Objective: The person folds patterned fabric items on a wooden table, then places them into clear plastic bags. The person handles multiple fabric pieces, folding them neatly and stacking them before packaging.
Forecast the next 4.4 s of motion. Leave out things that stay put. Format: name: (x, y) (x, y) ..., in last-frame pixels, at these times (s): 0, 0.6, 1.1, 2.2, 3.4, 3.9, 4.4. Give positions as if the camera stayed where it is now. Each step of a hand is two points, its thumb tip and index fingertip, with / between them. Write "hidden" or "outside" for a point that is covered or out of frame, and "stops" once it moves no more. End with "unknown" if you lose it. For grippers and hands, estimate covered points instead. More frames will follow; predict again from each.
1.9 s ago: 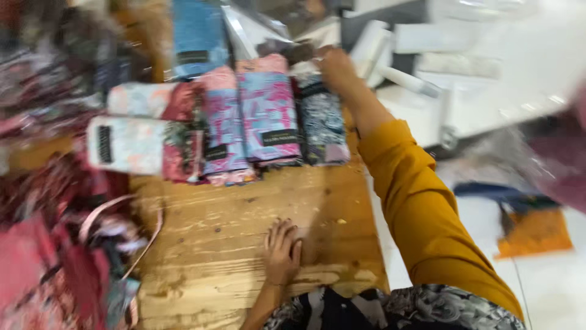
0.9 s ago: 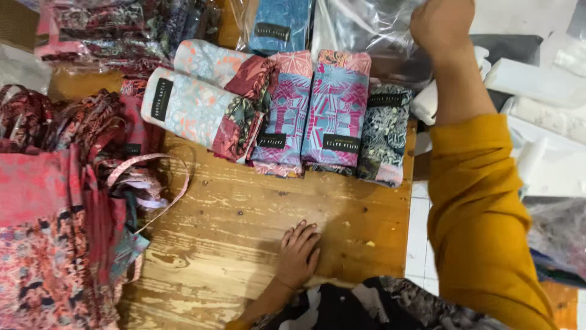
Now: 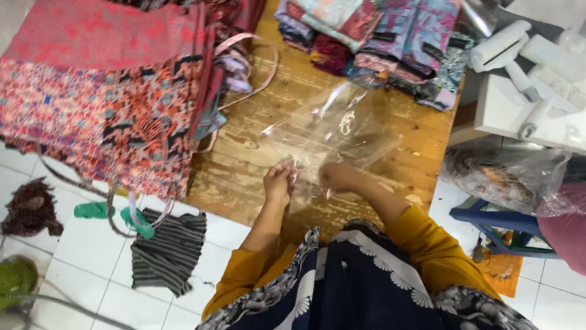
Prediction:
clear plastic bag: (330, 138) (297, 151) (296, 149) (311, 154) (331, 137) (333, 126) (342, 135)
folded blue and pink fabric bundle: (430, 35) (430, 35) (430, 35) (474, 20) (448, 209) (420, 207) (384, 203)
left hand: (292, 165)/(289, 156) (271, 175)/(274, 171) (267, 191)/(274, 183) (286, 203)/(288, 188) (330, 182)/(334, 173) (333, 178)/(341, 166) (335, 186)/(343, 170)
right hand: (319, 180)/(322, 176) (309, 174)/(311, 170) (413, 101)/(415, 99) (474, 21)/(466, 17) (460, 216)/(442, 199) (421, 206)/(407, 190) (381, 199)/(371, 175)

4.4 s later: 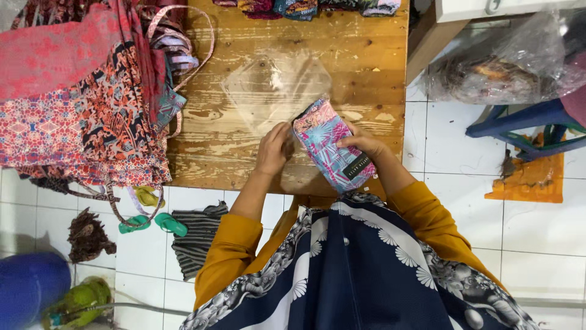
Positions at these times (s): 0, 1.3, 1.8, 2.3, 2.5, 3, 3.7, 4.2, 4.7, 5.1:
clear plastic bag: (277, 92) (279, 103) (293, 112) (288, 119) (286, 114) (281, 106) (276, 108) (272, 102) (280, 105) (273, 103)
folded blue and pink fabric bundle: (333, 147) (323, 151) (320, 149) (315, 138) (316, 137) (309, 122) (297, 111) (297, 100) (294, 90) (273, 79)
left hand: (289, 144)/(289, 126) (273, 142)/(253, 131) (281, 156)/(282, 153) (312, 151)/(313, 148) (302, 152)/(307, 154) (295, 142)/(292, 135) (310, 118)/(303, 101) (280, 130)/(292, 131) (294, 130)/(298, 129) (286, 130)/(292, 125)
right hand: (338, 146)/(329, 125) (321, 144)/(326, 109) (328, 143)/(329, 131) (337, 153)/(343, 134) (342, 150)/(339, 149) (335, 130)/(332, 127) (321, 121)/(324, 112) (330, 105)/(331, 97) (324, 118)/(340, 111) (323, 109)/(315, 103)

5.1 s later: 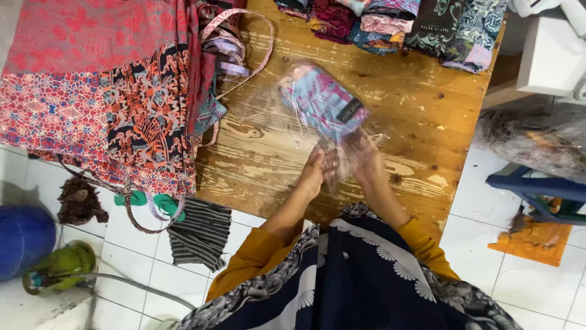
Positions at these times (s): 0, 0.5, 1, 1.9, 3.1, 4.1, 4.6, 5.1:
clear plastic bag: (307, 115) (316, 123) (309, 128) (330, 123) (330, 123) (316, 117) (325, 116) (324, 115)
folded blue and pink fabric bundle: (391, 9) (391, 9) (391, 9) outside (364, 210) (433, 160) (400, 152) (384, 171)
left hand: (320, 152)/(325, 145) (313, 157)/(322, 152) (313, 159)/(320, 153) outside (381, 196)/(374, 154) (356, 163)/(364, 145) (345, 141)/(350, 135) (357, 156)/(368, 138)
right hand: (365, 139)/(357, 129) (352, 138)/(337, 134) (428, 87)/(415, 96) (426, 3)/outside (395, 205)/(396, 149) (439, 154)/(431, 137) (403, 151)/(388, 130) (371, 164)/(357, 144)

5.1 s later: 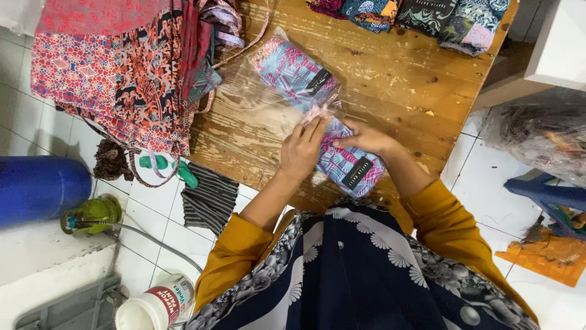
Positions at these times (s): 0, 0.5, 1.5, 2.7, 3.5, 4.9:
clear plastic bag: (284, 92) (279, 101) (270, 115) (254, 116) (257, 127) (293, 145)
folded blue and pink fabric bundle: (295, 73) (295, 73) (295, 73) (295, 73) (295, 73) (300, 126)
folded blue and pink fabric bundle: (345, 154) (337, 155) (320, 165) (298, 166) (279, 150) (276, 151)
left hand: (315, 137)/(325, 119) (308, 159)/(290, 141) (265, 166)/(291, 153) (269, 164)/(284, 159) (279, 163)/(279, 155) (274, 177)/(261, 157)
right hand: (337, 147)/(330, 126) (333, 143)/(332, 131) (308, 153)/(305, 143) (289, 156)/(286, 141) (305, 159)/(303, 146) (341, 153)/(334, 123)

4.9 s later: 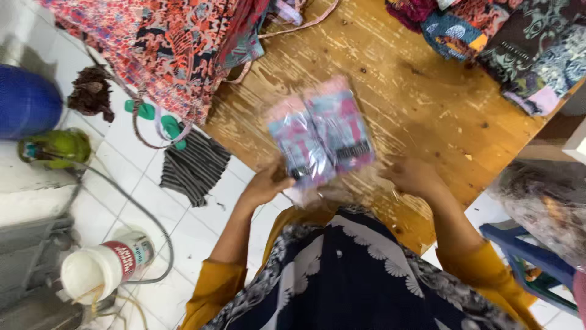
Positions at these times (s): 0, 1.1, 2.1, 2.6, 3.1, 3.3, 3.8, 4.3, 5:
clear plastic bag: (320, 142) (330, 129) (335, 141) (334, 150) (341, 141) (343, 148) (344, 137) (353, 143) (356, 152)
folded blue and pink fabric bundle: (341, 126) (349, 130) (310, 138) (319, 149) (322, 134) (325, 141) (331, 139) (338, 144) (346, 150)
folded blue and pink fabric bundle: (300, 144) (304, 109) (360, 129) (361, 140) (367, 128) (369, 134) (372, 127) (382, 139) (383, 151)
left hand: (293, 171)/(281, 146) (286, 145)/(305, 131) (294, 146)/(292, 125) (322, 127)/(298, 105) (307, 134)/(290, 113) (323, 140)/(310, 118) (390, 186)/(392, 178) (397, 103)/(411, 96) (392, 114)/(386, 108)
right hand: (376, 165)/(378, 132) (304, 153)/(315, 107) (388, 131)/(398, 112) (367, 124)/(384, 98) (388, 131)/(399, 114) (409, 146)/(413, 141) (379, 204)/(385, 186) (393, 175)/(405, 163) (398, 177)/(413, 172)

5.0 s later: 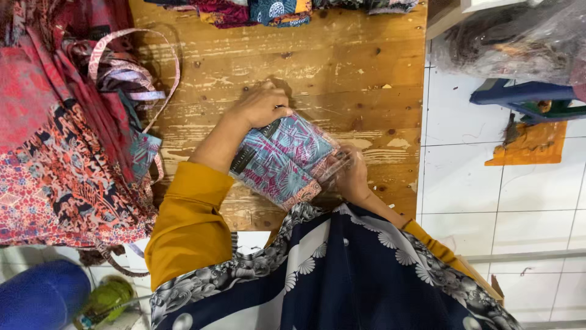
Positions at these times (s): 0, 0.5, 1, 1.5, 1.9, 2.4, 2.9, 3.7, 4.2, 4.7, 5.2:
clear plastic bag: (288, 160) (273, 155) (272, 144) (255, 163) (218, 194) (252, 148) (268, 157) (268, 147) (267, 148) (275, 155) (276, 153)
folded blue and pink fabric bundle: (273, 171) (254, 172) (250, 155) (225, 169) (190, 215) (220, 154) (242, 164) (242, 161) (247, 161) (256, 170) (257, 174)
folded blue and pink fabric bundle: (307, 147) (284, 134) (284, 119) (265, 135) (245, 176) (259, 117) (279, 129) (280, 129) (281, 127) (289, 136) (289, 139)
left hand: (289, 113)/(283, 109) (229, 176)/(228, 173) (285, 196)/(285, 194) (240, 212)/(247, 215) (126, 216)/(136, 222) (240, 217)/(249, 215) (306, 199)/(305, 188) (292, 204)/(287, 197) (227, 163)/(210, 150) (227, 169)/(214, 155) (226, 169)/(223, 159)
right hand: (333, 160)/(341, 149) (361, 191)/(357, 172) (333, 157)/(338, 154) (318, 146)/(327, 153) (261, 158)/(273, 170) (333, 144)/(335, 147) (341, 203)/(336, 200) (286, 176)/(276, 163) (266, 175)/(257, 162) (267, 181)/(262, 154) (252, 171)/(250, 147)

